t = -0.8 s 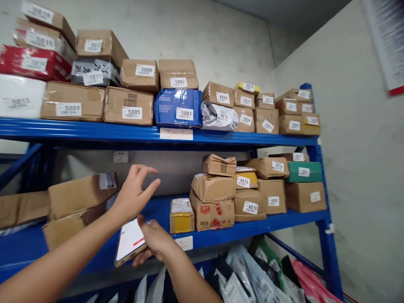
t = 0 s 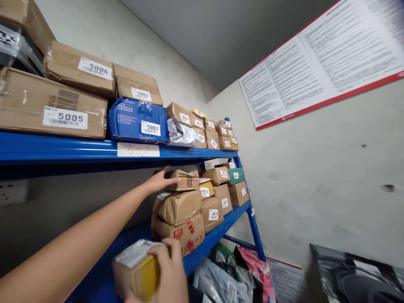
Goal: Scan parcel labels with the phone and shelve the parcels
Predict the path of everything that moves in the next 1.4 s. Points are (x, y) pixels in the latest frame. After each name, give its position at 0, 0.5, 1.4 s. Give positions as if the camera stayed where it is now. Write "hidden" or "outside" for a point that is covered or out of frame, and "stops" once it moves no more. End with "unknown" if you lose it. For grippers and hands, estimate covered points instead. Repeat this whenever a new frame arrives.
small cardboard box with yellow end: (139, 269) (162, 215) (182, 167)

